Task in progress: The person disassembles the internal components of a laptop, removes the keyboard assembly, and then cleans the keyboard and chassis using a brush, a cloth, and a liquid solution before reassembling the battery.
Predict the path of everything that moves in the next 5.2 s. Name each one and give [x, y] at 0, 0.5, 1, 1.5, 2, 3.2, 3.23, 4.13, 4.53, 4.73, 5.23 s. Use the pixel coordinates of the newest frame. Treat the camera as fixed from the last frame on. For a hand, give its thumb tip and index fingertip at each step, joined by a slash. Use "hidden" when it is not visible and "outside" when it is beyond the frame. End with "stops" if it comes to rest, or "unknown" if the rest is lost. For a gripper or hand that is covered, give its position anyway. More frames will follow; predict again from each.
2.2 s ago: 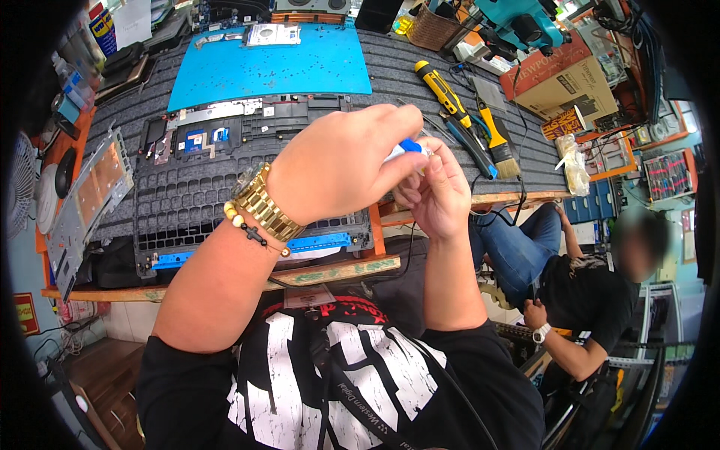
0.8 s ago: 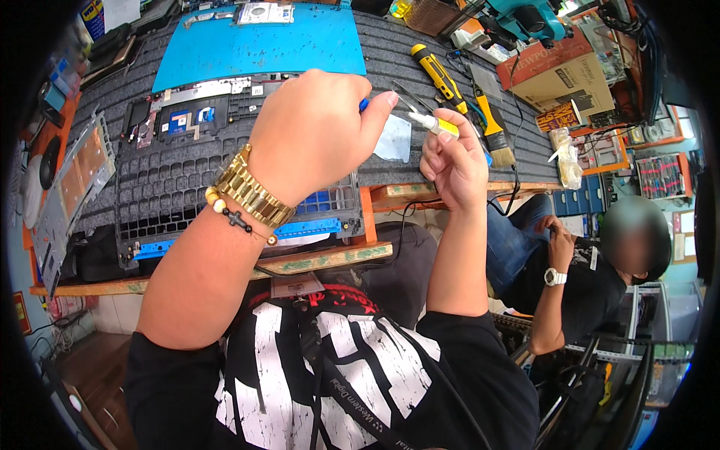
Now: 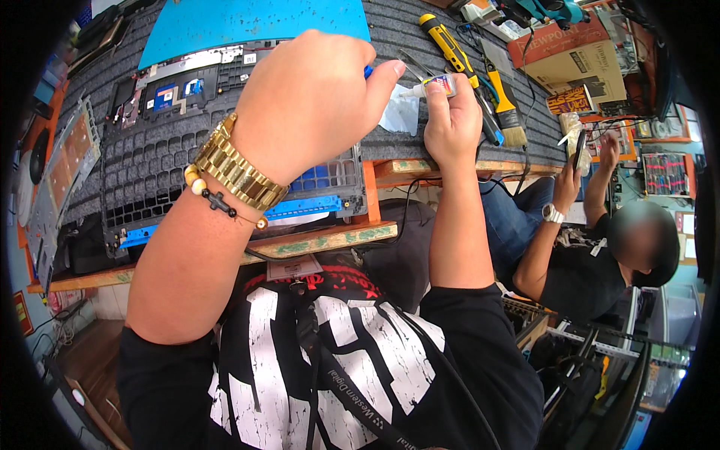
small glue bottle with white nozzle: [436, 85] [433, 87] [433, 88] [434, 88] [435, 88] [443, 91] [444, 91] [478, 97] [494, 159] [487, 162] [466, 159]
blue glue bottle cap: [368, 72] [371, 72] [373, 71] [373, 69] [374, 69] [371, 70] [371, 69] [337, 57] hidden hidden hidden
left hand: [395, 70]/[350, 87] [394, 74]/[352, 88] [402, 72]/[350, 87] [402, 70]/[349, 88] [403, 71]/[352, 87] [401, 71]/[349, 87] [401, 71]/[349, 87] [352, 54]/[313, 58] [63, 74]/[57, 85] [57, 106]/[53, 110] [169, 72]/[163, 66]
right hand: [427, 83]/[432, 90] [427, 84]/[433, 92] [426, 84]/[432, 92] [429, 83]/[434, 90] [428, 83]/[433, 90] [436, 84]/[437, 91] [437, 85]/[438, 92] [492, 107]/[472, 98] [501, 160]/[486, 158] [495, 164]/[478, 162] [473, 162]/[454, 163]

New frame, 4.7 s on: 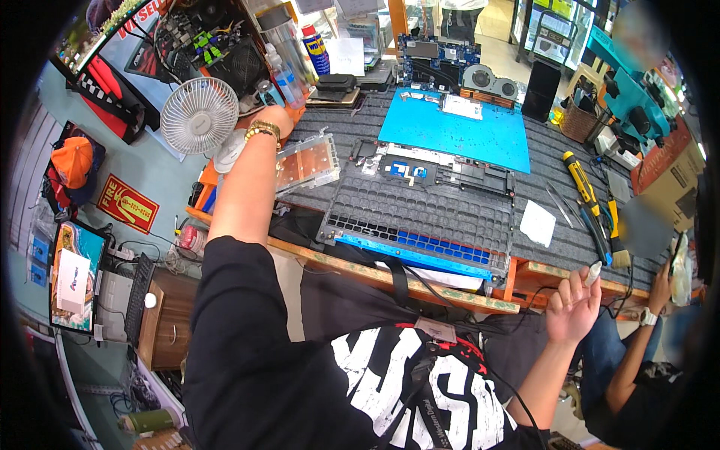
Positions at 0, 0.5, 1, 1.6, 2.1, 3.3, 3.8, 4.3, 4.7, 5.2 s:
small glue bottle with white nozzle: [593, 274] [575, 265] [531, 257] [508, 290] [511, 293] hidden hidden [540, 303] [532, 302] [527, 296]
lilac and black cloth: hidden hidden hidden hidden [505, 301] [558, 303] [553, 310] [554, 313] [550, 319] [544, 319]
left hand: [285, 119]/[278, 119] [418, 158]/[410, 151] [536, 270]/[541, 259] [513, 299]/[518, 283] [516, 306]/[522, 290] [547, 316]/[560, 302] [548, 312]/[544, 313] [542, 306]/[533, 312] [534, 305]/[524, 309] [535, 302]/[530, 297]
right hand: [599, 278]/[586, 273] [581, 270]/[566, 266] [566, 298]/[553, 295] [510, 270]/[511, 269] [520, 283]/[520, 279] [569, 311]/[567, 299] [569, 307]/[568, 288] [572, 303]/[567, 281] [578, 302]/[565, 279] [564, 297]/[551, 287]

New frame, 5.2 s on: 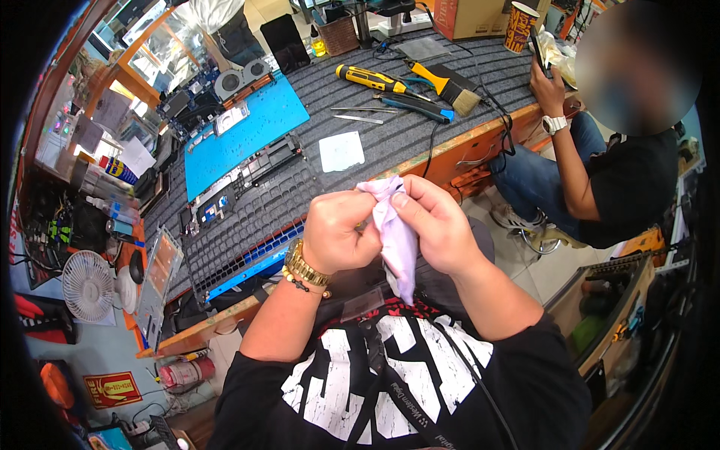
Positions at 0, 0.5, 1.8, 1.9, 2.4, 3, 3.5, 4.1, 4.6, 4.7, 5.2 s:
small glue bottle with white nozzle: [363, 224] [381, 212] [284, 257] [281, 258] [338, 244] [348, 240] [330, 209] [333, 216] [346, 231] [344, 237] [346, 242]
blue glue bottle cap: hidden hidden hidden hidden hidden hidden [252, 207] [310, 217] [305, 228] [303, 234] [299, 248]
lilac and black cloth: [395, 231] [414, 226] hidden hidden hidden hidden hidden hidden hidden hidden hidden
left hand: [377, 222]/[369, 222] [383, 216]/[375, 215] [270, 267]/[292, 259] [279, 264]/[299, 251] [276, 242]/[269, 203] [139, 243]/[141, 243] [228, 205]/[224, 205] [303, 208]/[299, 224] [315, 225]/[313, 225] [317, 233]/[314, 233] [324, 259]/[311, 253]
right hand: [395, 196]/[376, 198] [427, 177]/[399, 168] [466, 186]/[461, 186] [470, 182]/[468, 185] [328, 262]/[333, 237] [343, 256]/[342, 234] [325, 225]/[321, 201] [326, 224]/[318, 204] [328, 241]/[324, 221] [330, 248]/[325, 227] [344, 246]/[335, 242]

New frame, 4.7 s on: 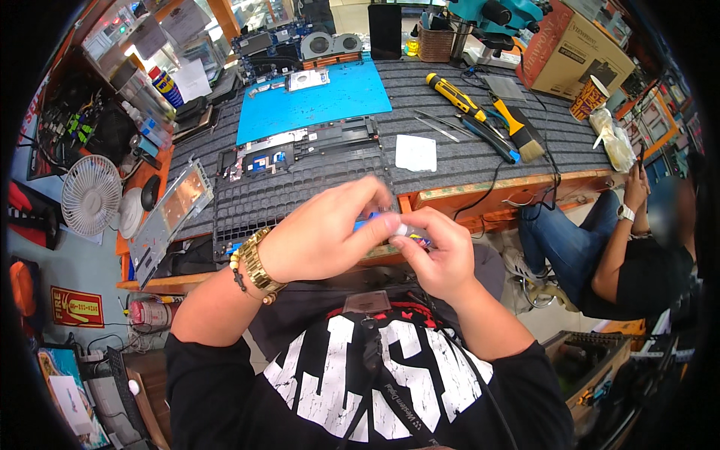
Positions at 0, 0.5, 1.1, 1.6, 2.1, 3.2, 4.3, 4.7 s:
small glue bottle with white nozzle: [409, 234] [410, 239] [371, 252] [312, 231] hidden hidden hidden hidden
blue glue bottle cap: [376, 218] [366, 231] [355, 246] [289, 226] hidden hidden hidden hidden
left hand: [394, 222]/[384, 220] [392, 249]/[376, 238] [364, 258]/[347, 253] [286, 235]/[269, 223] [150, 126]/[149, 119] [161, 134]/[162, 136] [359, 160]/[367, 149] [387, 197]/[386, 179]
right hand: [391, 240]/[394, 219] [407, 242]/[397, 235] [380, 250]/[369, 249] [364, 250]/[357, 237] [367, 259]/[373, 257] [374, 255]/[381, 255] [454, 143]/[454, 151] [454, 133]/[458, 127]

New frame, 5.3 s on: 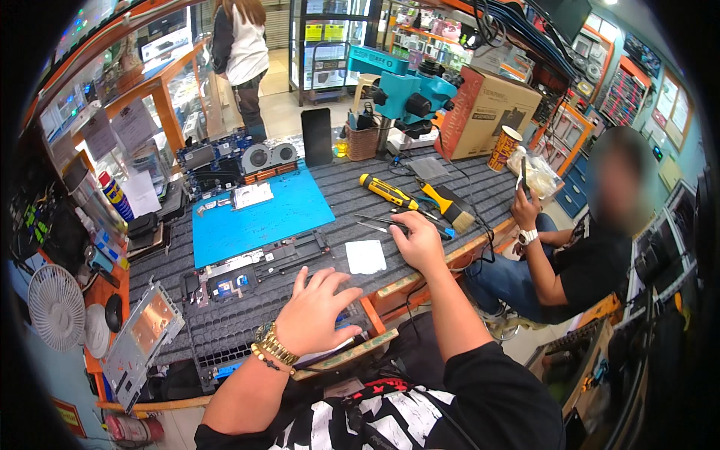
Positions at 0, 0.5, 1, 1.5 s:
left hand: [357, 333]/[358, 293] [331, 341]/[351, 291] [326, 341]/[344, 295] [333, 339]/[344, 296]

